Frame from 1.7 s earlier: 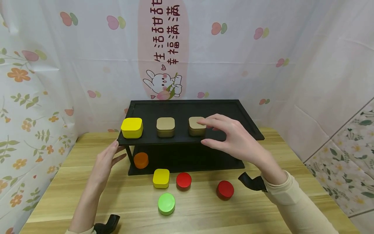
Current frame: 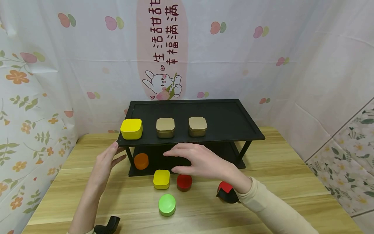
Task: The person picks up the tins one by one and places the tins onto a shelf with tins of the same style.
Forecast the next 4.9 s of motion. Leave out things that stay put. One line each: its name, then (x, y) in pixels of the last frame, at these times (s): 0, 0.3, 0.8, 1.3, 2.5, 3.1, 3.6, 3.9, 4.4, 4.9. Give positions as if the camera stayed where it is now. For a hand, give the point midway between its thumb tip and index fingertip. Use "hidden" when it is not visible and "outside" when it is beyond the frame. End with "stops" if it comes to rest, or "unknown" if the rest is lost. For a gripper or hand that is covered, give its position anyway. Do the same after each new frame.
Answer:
right hand: (171, 165) (168, 167) (164, 169) (162, 172) (160, 177) (160, 180) (161, 180) (162, 180) (162, 177) (162, 175)

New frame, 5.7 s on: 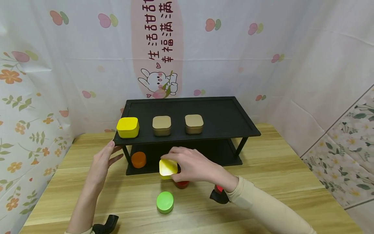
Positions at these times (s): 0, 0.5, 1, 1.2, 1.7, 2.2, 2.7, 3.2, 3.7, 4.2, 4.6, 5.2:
yellow square tin: (168, 168) (180, 166) (193, 162) (200, 159) (214, 149) (227, 131) (230, 123) (227, 122) stops
right hand: (169, 169) (180, 167) (194, 162) (201, 159) (216, 150) (230, 131) (231, 123) (228, 120) stops

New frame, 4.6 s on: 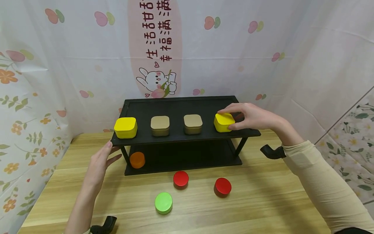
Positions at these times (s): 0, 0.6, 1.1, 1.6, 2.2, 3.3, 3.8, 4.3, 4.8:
right hand: (225, 121) (227, 119) (231, 117) (235, 120) (232, 129) (206, 152) (192, 160) (184, 164) (178, 172)

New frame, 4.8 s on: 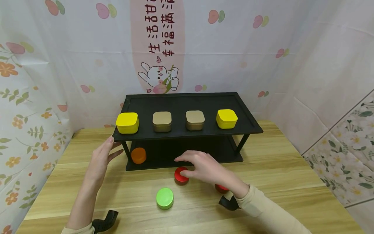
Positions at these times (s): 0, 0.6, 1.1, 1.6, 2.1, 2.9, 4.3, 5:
red round tin: (182, 175) (182, 175) (182, 175) (183, 175) (180, 172) (174, 165) (165, 154) (163, 153)
right hand: (180, 168) (179, 173) (180, 176) (181, 177) (178, 174) (172, 167) (163, 156) (161, 154)

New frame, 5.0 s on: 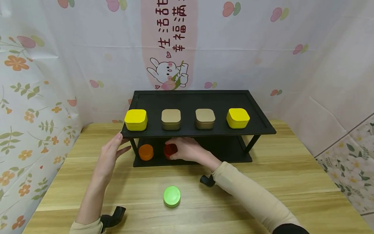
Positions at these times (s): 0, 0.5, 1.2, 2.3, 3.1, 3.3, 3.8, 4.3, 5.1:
right hand: (169, 151) (169, 152) (168, 151) (174, 148) (189, 152) (192, 154) (198, 156) (207, 157) (216, 163)

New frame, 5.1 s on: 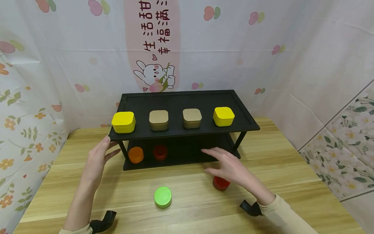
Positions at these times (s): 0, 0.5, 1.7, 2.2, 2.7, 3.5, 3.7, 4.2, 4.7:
red round tin: (221, 183) (221, 183) (221, 183) (221, 181) (220, 180) (214, 170) (212, 167) (206, 161) (200, 157)
right hand: (205, 161) (209, 166) (217, 180) (220, 182) (220, 180) (213, 172) (210, 168) (203, 163) (197, 158)

